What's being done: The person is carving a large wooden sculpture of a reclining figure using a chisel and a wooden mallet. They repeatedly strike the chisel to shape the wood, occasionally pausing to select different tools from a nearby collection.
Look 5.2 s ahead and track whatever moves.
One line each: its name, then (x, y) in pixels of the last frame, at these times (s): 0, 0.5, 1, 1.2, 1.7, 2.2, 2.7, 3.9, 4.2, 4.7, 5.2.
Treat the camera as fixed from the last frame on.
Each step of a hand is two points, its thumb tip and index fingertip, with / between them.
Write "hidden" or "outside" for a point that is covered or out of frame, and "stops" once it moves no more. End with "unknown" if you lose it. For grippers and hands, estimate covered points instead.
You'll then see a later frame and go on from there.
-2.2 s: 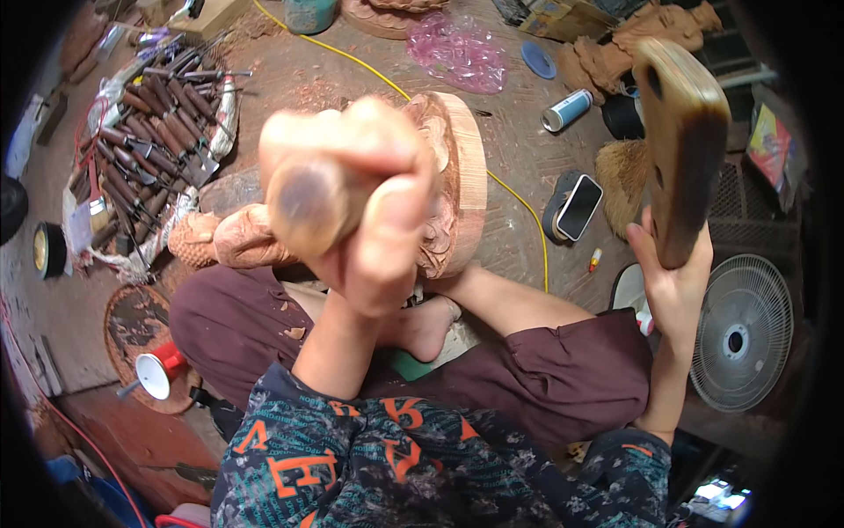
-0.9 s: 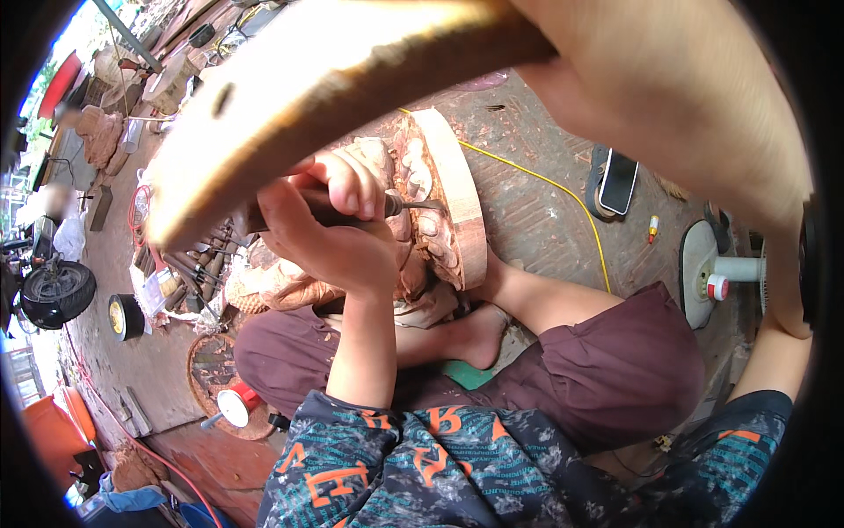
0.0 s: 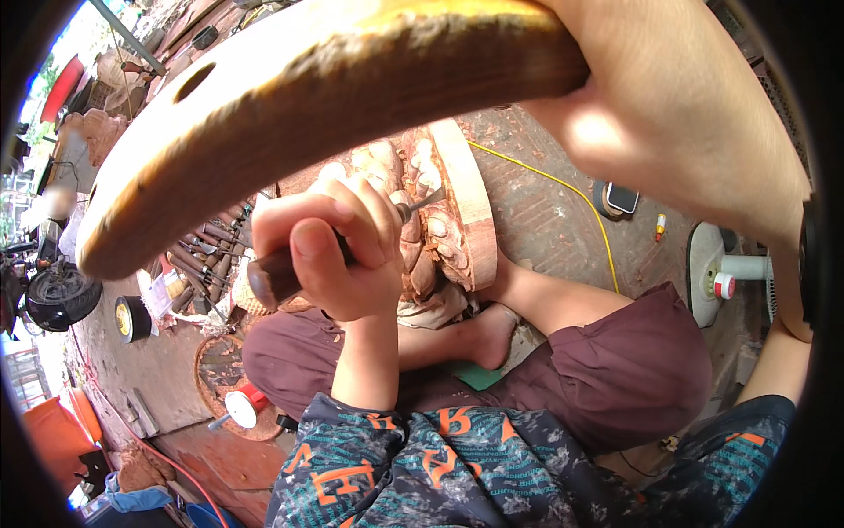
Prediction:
flat yellow-brown mallet with holes: (435, 66) (424, 137) (403, 231) (397, 257) (410, 222) (453, 204) (443, 236) (680, 174) (748, 228) (753, 203) (771, 189)
wood-handled chisel with flared blade: (346, 246) (308, 304) hidden hidden hidden hidden hidden hidden (552, 226) (532, 197) (567, 172)
left hand: (275, 239)/(337, 209) (318, 277)/(377, 240) (324, 224)/(360, 195) (336, 220)/(371, 191) (342, 264)/(367, 227) (342, 229)/(357, 193) (368, 292)/(377, 242) (610, 281)/(584, 249) (633, 234)/(605, 226) (616, 183)/(573, 186) (665, 195)/(608, 134)
right hand: (513, 84)/outside (484, 99)/outside (475, 116)/(391, 8) (488, 127)/(397, 18) (467, 147)/(355, 49) (508, 152)/(389, 51) (513, 213)/(410, 99) (636, 218)/(643, 126) (707, 223)/(742, 143) (705, 210)/(725, 172) (724, 197)/(740, 154)

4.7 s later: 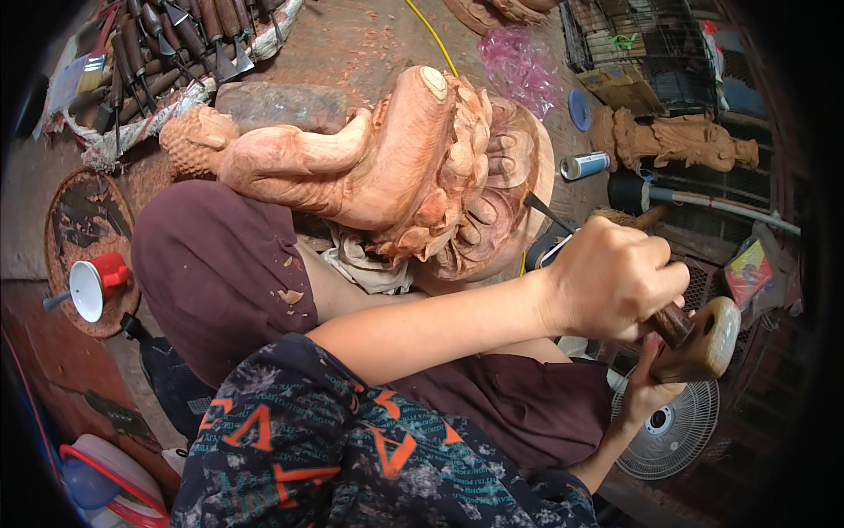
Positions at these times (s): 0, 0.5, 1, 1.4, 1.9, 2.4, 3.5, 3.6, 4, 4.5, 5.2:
flat yellow-brown mallet with holes: (686, 354) (697, 354) (699, 361) (700, 354) (689, 338) (689, 371) (670, 326) (672, 321) (712, 323) (695, 255) (618, 378)
wood-handled chisel with flared blade: (609, 267) (628, 266) (628, 252) (626, 229) (620, 263) (619, 268) (545, 185) (546, 184) (566, 183) (506, 190) hidden
left hand: (666, 303)/(652, 289) (676, 325)/(683, 280) (680, 310)/(674, 266) (696, 269)/(674, 231) (675, 312)/(668, 273) (655, 310)/(661, 272) (624, 186)/(604, 187) (619, 188)/(602, 192) (631, 188)/(612, 192) (563, 186)/(556, 208) (435, 232)/(458, 189)
right hand: (656, 338)/(680, 327) (666, 338)/(689, 324) (667, 340)/(714, 315) (668, 331)/(713, 308) (657, 326)/(680, 316) (667, 345)/(713, 326) (616, 334)/(639, 318) (613, 335)/(645, 308) (661, 322)/(681, 310) (713, 301)/(742, 251) (623, 361)/(703, 304)

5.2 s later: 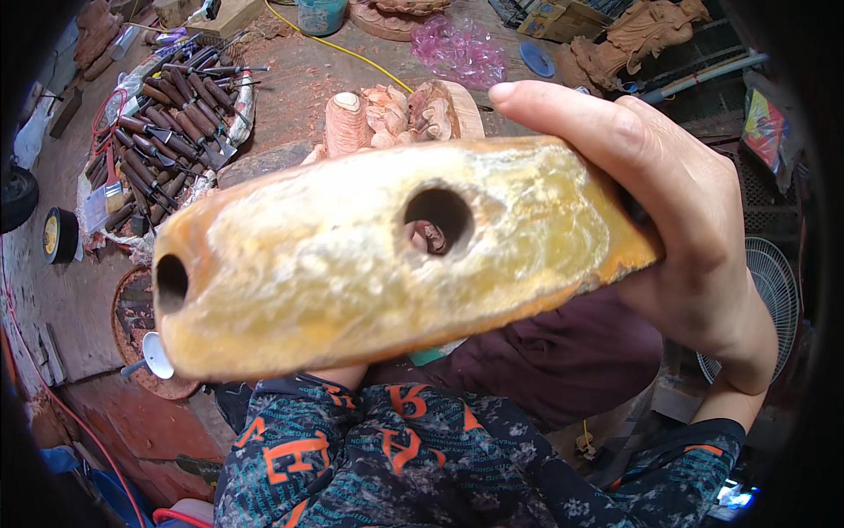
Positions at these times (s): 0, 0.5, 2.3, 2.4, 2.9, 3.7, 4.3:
flat yellow-brown mallet with holes: (508, 231) (484, 264) (707, 283) (712, 279) (685, 196) (707, 165) (706, 137)
wood-handled chisel with flared blade: hidden hidden (561, 224) (560, 221) (459, 42) (470, 68) (502, 78)
left hand: (355, 202)/(366, 166) (378, 229)/(383, 193) (605, 247)/(596, 232) (609, 245)/(603, 227) outside/(504, 9) (515, 75)/(507, 77) (557, 81)/(548, 81)
right hand: (542, 223)/(509, 97) (520, 225)/(470, 96) (668, 236)/(697, 209) (669, 236)/(699, 207) (635, 212)/(660, 163) (661, 148)/(674, 142) (666, 155)/(681, 98)

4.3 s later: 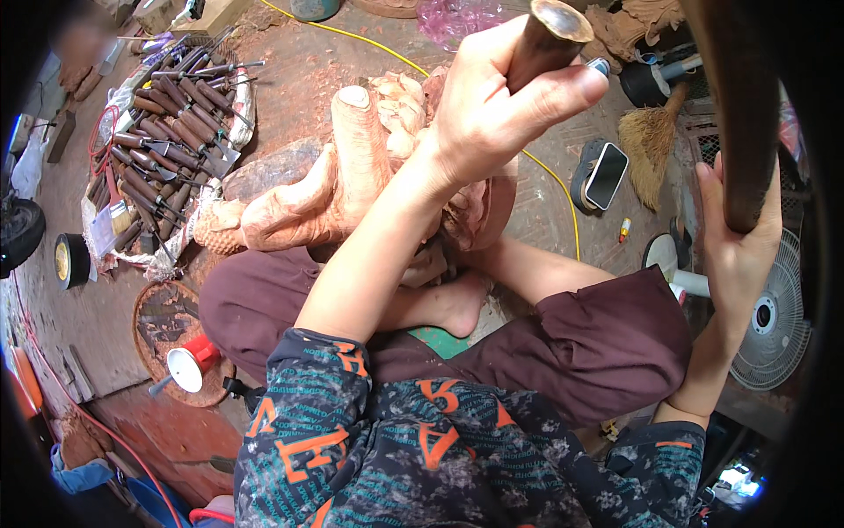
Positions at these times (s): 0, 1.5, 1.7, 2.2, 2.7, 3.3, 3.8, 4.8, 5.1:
flat yellow-brown mallet with holes: (746, 145) (730, 218) (716, 205) (691, 195) (655, 283) (650, 294) (653, 283) (719, 257) (724, 216)
wood-handled chisel with flared blade: (530, 69) (580, 196) (584, 211) (586, 217) (500, 219) (493, 224) (499, 222) (547, 163) (551, 137)
left hand: (594, 75)/(582, 72) (643, 231)/(625, 185) (648, 235)/(630, 193) (634, 279)/(649, 251) (561, 257)/(524, 249) (535, 265)/(511, 262) (561, 254)/(529, 248) (618, 156)/(584, 162) (633, 129)/(600, 132)
right hand: (704, 158)/(723, 100) (684, 228)/(706, 185) (680, 230)/(699, 188) (650, 214)/(665, 194) (646, 212)/(667, 198) (654, 228)/(630, 274) (668, 222)/(669, 252) (690, 200)/(715, 172) (699, 200)/(718, 158)

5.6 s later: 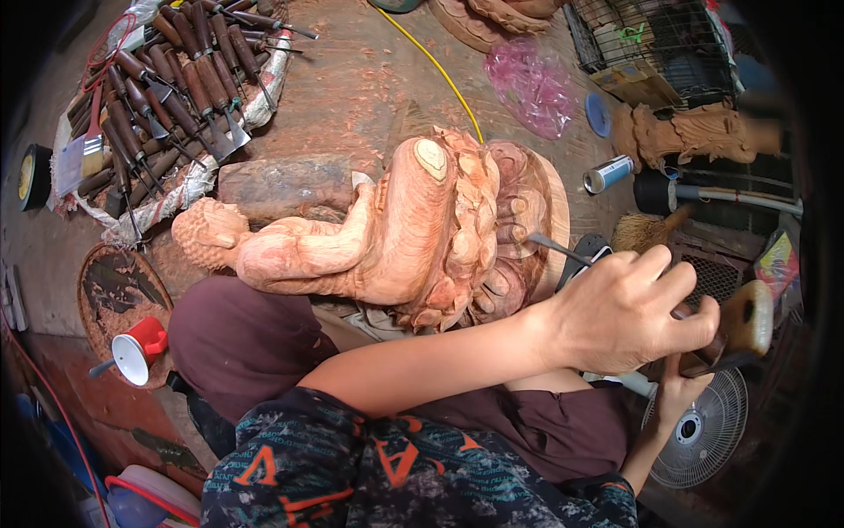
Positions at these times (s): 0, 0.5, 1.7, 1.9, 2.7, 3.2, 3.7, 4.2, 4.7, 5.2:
flat yellow-brown mallet with holes: (723, 337) (715, 332) (663, 366) (672, 371) (566, 352) (554, 346) (535, 343) (520, 326) (522, 317) (575, 396)
wood-handled chisel with flared blade: (622, 284) (623, 257) (570, 389) (557, 408) (195, 53) hidden hidden hidden hidden hidden
dark wood-handled carving chisel: hidden hidden hidden hidden hidden hidden hidden hidden (117, 169) (392, 354)
left hand: (676, 320)/(703, 299) (678, 293)/(715, 232) (607, 412)/(628, 382) (588, 433)/(612, 412) (206, 66)/(196, 26) (253, 68)/(235, 47) (185, 80)/(185, 79) (131, 129)/(125, 131) (119, 128)/(113, 129) (440, 340)/(430, 307)
right hand: (675, 342)/(707, 315) (687, 317)/(732, 283) (634, 375)/(651, 362) (634, 375)/(646, 373) (571, 376)/(574, 341) (557, 377)/(562, 338) (544, 377)/(543, 335) (525, 365)/(521, 318) (531, 357)/(538, 303) (594, 403)/(638, 369)

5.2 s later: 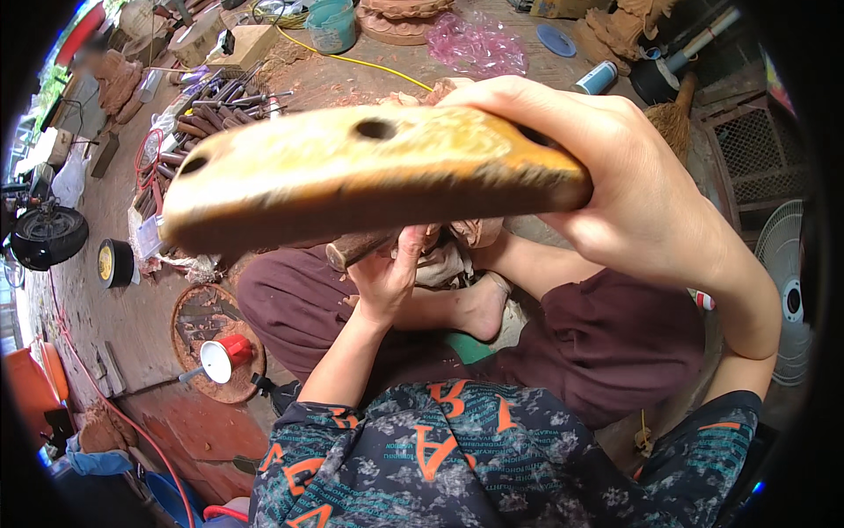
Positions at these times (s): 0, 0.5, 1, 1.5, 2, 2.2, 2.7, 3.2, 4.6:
flat yellow-brown mallet with holes: (462, 165) (453, 232) (459, 261) (477, 335) (547, 278) (564, 240) (529, 253) (591, 224) (581, 160)
dark wood-handled carving chisel: (376, 240) hidden hidden hidden hidden hidden hidden hidden (215, 156)
left hand: (413, 222)/(387, 193) (457, 259)/(449, 237) (441, 240)/(432, 223) (380, 227)/(369, 223) (411, 228)/(406, 212) (398, 232)/(392, 209) (423, 215)/(422, 198) (451, 221)/(447, 199) (215, 147)/(202, 148)
right hand: (532, 189)/(476, 103) (479, 236)/(390, 149) (477, 216)/(403, 183) (535, 183)/(481, 168) (566, 188)/(522, 169) (575, 189)/(520, 154) (555, 207)/(487, 146) (602, 194)/(550, 124) (597, 235)/(573, 164)

